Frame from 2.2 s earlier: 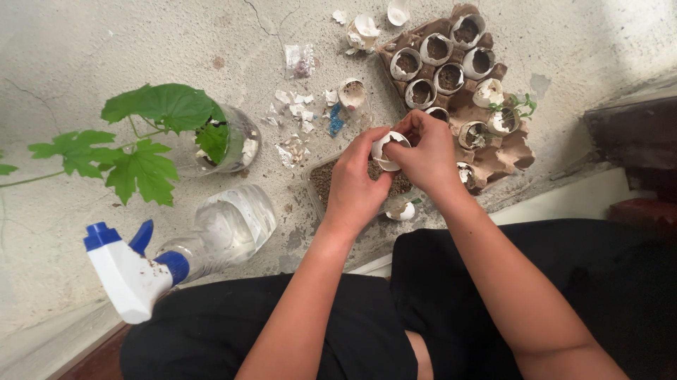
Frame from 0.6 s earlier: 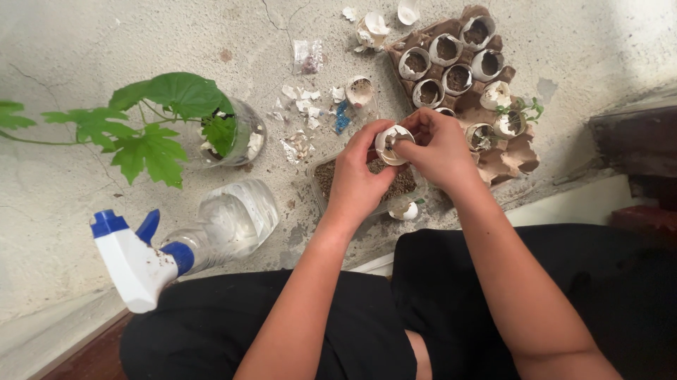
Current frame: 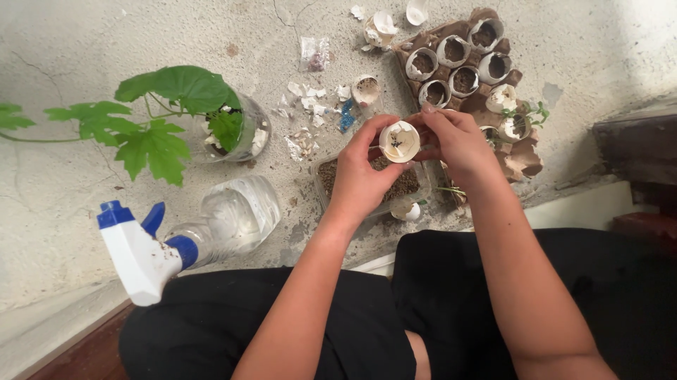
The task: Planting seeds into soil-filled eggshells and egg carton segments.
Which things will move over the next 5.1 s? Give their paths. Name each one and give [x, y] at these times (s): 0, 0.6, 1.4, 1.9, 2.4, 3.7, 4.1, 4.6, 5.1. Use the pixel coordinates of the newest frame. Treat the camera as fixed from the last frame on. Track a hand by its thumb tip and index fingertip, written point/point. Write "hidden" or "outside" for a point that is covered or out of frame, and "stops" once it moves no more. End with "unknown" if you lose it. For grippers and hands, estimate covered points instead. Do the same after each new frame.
white open eggshell: [400, 142] [352, 159] [338, 166] [342, 161] [335, 153] [335, 158] [341, 157] [360, 165] [362, 165]
clear plastic tub of soil: [371, 179] [371, 179] [371, 179] [371, 179] [371, 179] [364, 181] [365, 191] stops
left hand: [409, 163]/[398, 120] [364, 177]/[352, 137] [346, 190]/[337, 153] [352, 183]/[341, 145] [348, 173]/[334, 140] [348, 177]/[334, 144] [353, 177]/[340, 143] [372, 187]/[362, 151] [371, 190]/[362, 151]
right hand: [427, 106]/[408, 122] [378, 161]/[376, 148] [373, 161]/[369, 157] [374, 153]/[379, 148] [391, 146]/[390, 138] [351, 182]/[357, 176] [373, 131]/[384, 158] [381, 112]/[386, 149] [388, 103]/[394, 145]

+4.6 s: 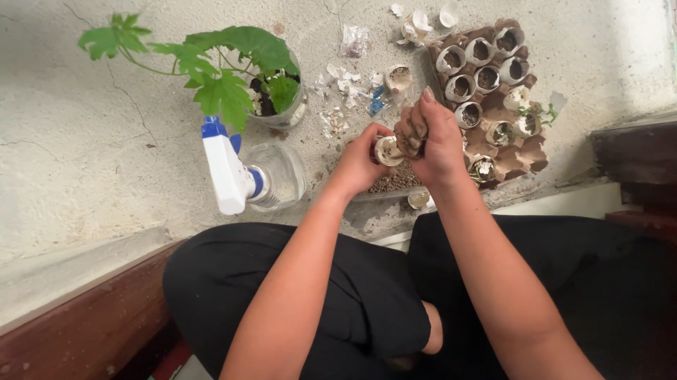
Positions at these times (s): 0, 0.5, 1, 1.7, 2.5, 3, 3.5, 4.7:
white open eggshell: [388, 151] [390, 151] [393, 153] [392, 152] [387, 146] [376, 149] [369, 140] [375, 113]
clear spray bottle with white and blue head: [260, 177] [260, 177] [260, 177] [260, 177] [260, 177] [260, 177] [260, 177] [561, 163]
left hand: [397, 172]/[391, 138] [396, 175]/[392, 138] [399, 176]/[395, 140] [399, 176]/[394, 140] [396, 169]/[387, 136] [389, 167]/[371, 137] [386, 159]/[370, 134] [391, 139]/[379, 101]
right hand: [427, 95]/[426, 130] [436, 87]/[433, 127] [435, 88]/[433, 127] [435, 90]/[433, 128] [422, 117]/[413, 136] [412, 168]/[409, 155] [360, 168]/[366, 126] [623, 64]/[637, 6]

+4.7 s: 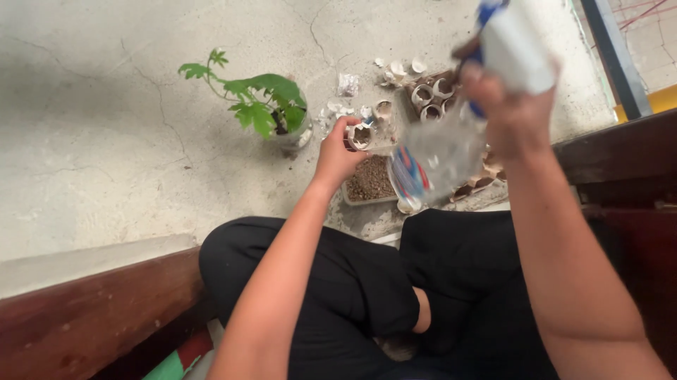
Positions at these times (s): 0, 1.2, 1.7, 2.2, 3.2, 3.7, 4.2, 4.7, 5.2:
clear spray bottle with white and blue head: [460, 132] [424, 218] stops
left hand: [373, 155]/[362, 127] [371, 146]/[357, 121] [372, 145]/[356, 118] [371, 143]/[356, 115] [368, 145]/[349, 123] [374, 144]/[357, 119] [371, 140]/[354, 113] [367, 137]/[351, 110] [368, 140]/[349, 117]
right hand: [471, 72]/[474, 45] [383, 156]/[389, 164] [381, 157]/[389, 170] [379, 160]/[386, 168] [380, 158]/[387, 169] [382, 160]/[389, 168] [379, 161]/[384, 171] [379, 160]/[385, 171] [382, 157]/[388, 167]

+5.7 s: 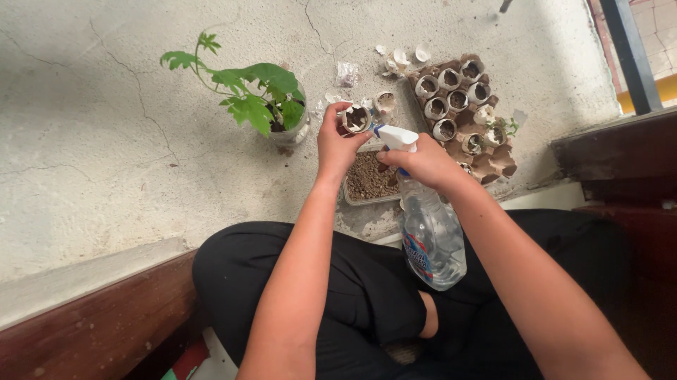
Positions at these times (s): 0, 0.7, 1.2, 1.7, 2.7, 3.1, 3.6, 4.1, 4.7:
white open eggshell: [357, 118] [350, 117] [348, 119] [356, 128] [357, 141] [357, 141] [352, 142] [357, 144] [358, 143]
clear spray bottle with white and blue head: [427, 217] [452, 165] [327, 12] [298, 39] stops
left hand: [372, 133]/[351, 107] [368, 130]/[346, 105] [364, 132]/[342, 108] [371, 145]/[355, 118] [368, 158]/[355, 132] stops
right hand: [384, 157]/[388, 160] [439, 101]/[448, 83] outside unknown

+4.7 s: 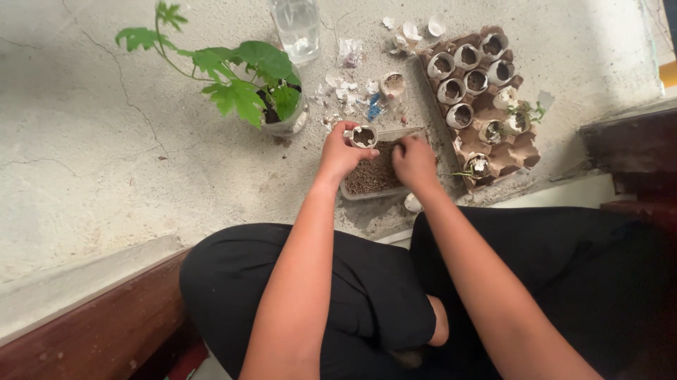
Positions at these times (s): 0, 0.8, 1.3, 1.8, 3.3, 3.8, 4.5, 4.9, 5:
white open eggshell: [364, 137] [363, 138] [378, 144] [381, 146] [370, 134] [349, 107] [341, 93] [345, 93] [350, 99]
clear spray bottle with white and blue head: [296, 28] [296, 28] [296, 28] [296, 28] [296, 28] [296, 28] outside outside [452, 65]
left hand: [376, 153]/[359, 128] [374, 156]/[361, 128] [388, 165]/[379, 132] [388, 169]/[383, 135] [380, 155]/[369, 122] [366, 124]/[343, 95] [359, 108]/[332, 82] [363, 110]/[337, 82] [366, 113]/[342, 84]
right hand: [397, 145]/[398, 141] [375, 163]/[370, 160] [407, 100]/[404, 123] [407, 86]/[404, 104] [397, 146]/[395, 147] [389, 122]/[398, 106] outside outside outside

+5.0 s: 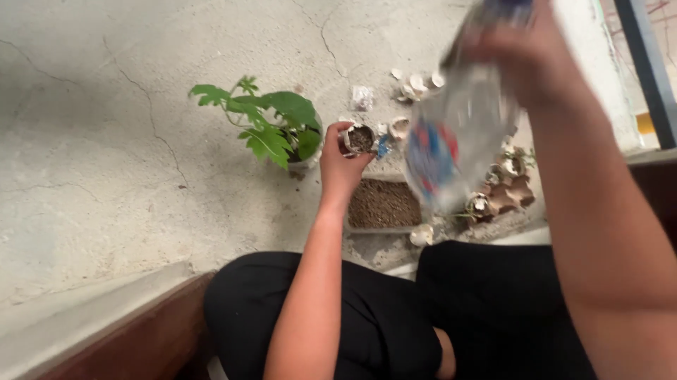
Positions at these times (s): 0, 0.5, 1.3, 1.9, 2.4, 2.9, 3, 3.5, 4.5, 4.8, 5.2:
white open eggshell: [359, 139] [394, 163] [394, 162] [402, 167] [402, 164] [404, 163] [405, 163] [406, 166] stops
clear spray bottle with white and blue head: [462, 121] [483, 294] [495, 299] [491, 296] [494, 301] [495, 301] [494, 300] [493, 298] [497, 293] stops
left hand: [374, 153]/[351, 126] [405, 182]/[391, 147] [406, 181]/[391, 148] [410, 190]/[401, 155] [411, 185]/[402, 151] [412, 184]/[402, 150] [412, 184]/[403, 151] [413, 187]/[404, 153] [414, 189]/[405, 156] stops
right hand: [473, 46]/[466, 35] [442, 239]/[435, 212] [445, 238]/[442, 215] [439, 235]/[437, 216] [442, 241]/[438, 220] [443, 241]/[440, 221] [442, 240]/[440, 222] [444, 237]/[440, 214] stops

